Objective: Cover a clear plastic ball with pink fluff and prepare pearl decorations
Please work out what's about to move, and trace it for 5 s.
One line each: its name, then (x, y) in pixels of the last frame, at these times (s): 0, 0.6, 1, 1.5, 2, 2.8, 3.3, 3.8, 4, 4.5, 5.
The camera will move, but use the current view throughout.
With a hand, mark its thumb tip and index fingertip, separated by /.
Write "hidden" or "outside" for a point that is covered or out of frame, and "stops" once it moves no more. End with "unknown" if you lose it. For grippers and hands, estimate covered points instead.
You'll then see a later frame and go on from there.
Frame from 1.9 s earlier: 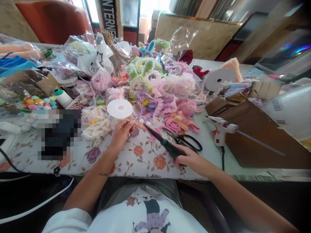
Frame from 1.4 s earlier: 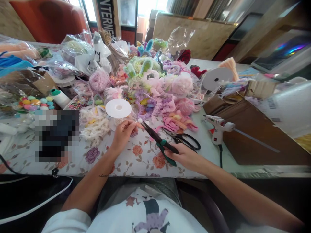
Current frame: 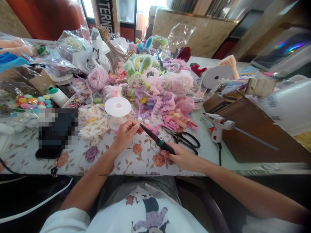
green-handled pliers: (161, 143) (158, 142) (165, 146) (150, 146) stops
left hand: (141, 124)/(141, 128) (139, 124)/(139, 130) (135, 120)/(135, 126) (136, 120)/(137, 122) (141, 125)/(142, 129) (139, 124)/(140, 125) (141, 125)/(142, 127) (142, 126)/(142, 127) stops
right hand: (160, 152)/(166, 155) (157, 150)/(161, 155) (169, 152)/(166, 151) (154, 153)/(151, 140) (141, 123)/(142, 126) (145, 127)/(146, 121) (146, 125)/(145, 125) (145, 126)/(144, 126) (145, 126)/(144, 126) (144, 127)/(143, 127) (144, 128)/(142, 126)

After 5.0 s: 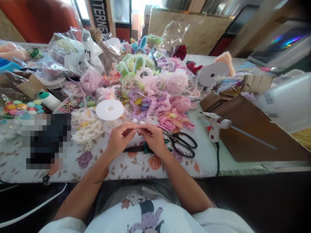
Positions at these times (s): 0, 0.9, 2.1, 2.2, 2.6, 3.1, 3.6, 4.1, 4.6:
black scissors: (178, 140) (178, 140) (176, 139) (176, 139) (197, 140) (177, 145) (150, 153) stops
left hand: (135, 130)/(136, 129) (136, 130)/(137, 128) (129, 124)/(129, 126) (129, 123)/(128, 125) (128, 123)/(128, 125) (127, 122)/(128, 124) (129, 124)/(129, 126) (130, 126)/(130, 128) (131, 127)/(128, 129)
right hand: (137, 130)/(135, 129) (137, 129)/(136, 128) (179, 144)/(182, 140) (177, 143)/(181, 142) (195, 148)/(200, 139) unknown

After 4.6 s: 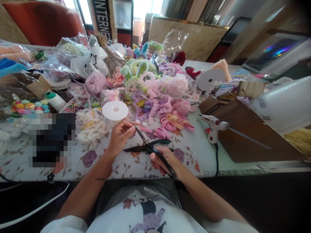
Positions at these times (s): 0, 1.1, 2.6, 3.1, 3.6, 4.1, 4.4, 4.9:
black scissors: (156, 153) (155, 153) (187, 142) stops
white spool of pearl string: (116, 115) (116, 115) (116, 115) (116, 115) (116, 115) (116, 115) (114, 116) (129, 116)
left hand: (135, 127)/(133, 129) (134, 126)/(132, 128) (137, 127)/(136, 128) (143, 132)/(140, 134) (136, 128)/(135, 130) (86, 122)/(89, 123) (88, 121)/(85, 121) (123, 120)/(123, 119)
right hand: (146, 156)/(155, 160) (146, 158)/(154, 161) (156, 133)/(154, 132) (156, 131)/(153, 127) (152, 129)/(149, 129) (130, 124)/(132, 107) (113, 113)/(116, 98) (128, 112)/(128, 101)

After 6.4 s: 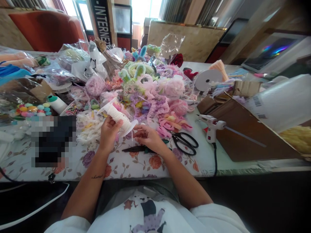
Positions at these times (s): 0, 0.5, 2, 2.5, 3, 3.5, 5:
white spool of pearl string: (118, 118) (118, 118) (124, 122) (126, 125) (125, 127) (124, 120) (137, 122)
left hand: (123, 120)/(120, 114) (120, 119)/(116, 113) (126, 124)/(126, 112) (125, 127)/(127, 114) (121, 128)/(122, 114) (128, 124)/(123, 114) (133, 130)/(127, 119)
right hand: (135, 139)/(133, 130) (134, 131)/(133, 132) (129, 124)/(134, 125) (138, 112)/(141, 115) (145, 105)/(155, 111) (136, 121)/(137, 128) (140, 118)/(142, 120)

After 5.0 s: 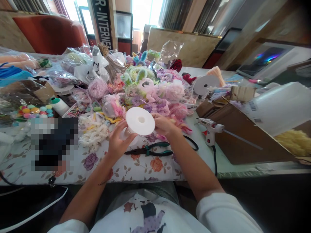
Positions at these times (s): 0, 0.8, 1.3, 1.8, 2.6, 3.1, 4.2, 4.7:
white spool of pearl string: (140, 124) (144, 114) (202, 76) (191, 88) stops
pink fluffy pipe cleaner: (145, 138) (145, 138) (145, 138) (145, 138) (145, 138) (143, 133) (136, 129) (139, 129)
short pearl strand: hidden hidden (149, 138) (149, 138) (149, 138) hidden (141, 121) (140, 122)
left hand: (135, 132)/(130, 121) (138, 136)/(141, 126) (131, 128)/(132, 119) (129, 126)/(130, 119) (122, 122)/(121, 120) (133, 131)/(136, 130) (135, 120)/(132, 117) (139, 122)/(135, 120)
right hand: (142, 121)/(144, 122) (145, 111)/(145, 110) (202, 69)/(207, 66) (189, 80)/(191, 81) (187, 80)/(185, 81) (149, 137)/(149, 137) (148, 125)/(146, 123) (145, 122)/(143, 119)

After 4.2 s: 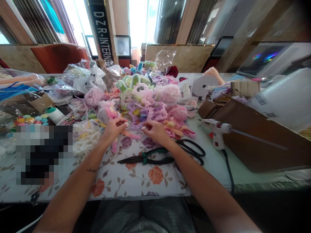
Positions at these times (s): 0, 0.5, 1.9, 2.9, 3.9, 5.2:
pink fluffy pipe cleaner: (130, 135) (133, 134) (133, 129) (144, 119) (158, 126) (147, 145)
left hand: (129, 124)/(127, 122) (133, 126)/(130, 124) (128, 124)/(134, 116) (131, 133)/(131, 136) (130, 150)/(137, 146) (130, 145)/(134, 137)
right hand: (144, 129)/(142, 127) (139, 126)/(137, 123) (125, 127)/(130, 127) (151, 107)/(152, 112) (160, 121)/(161, 125) (155, 150)/(157, 151)

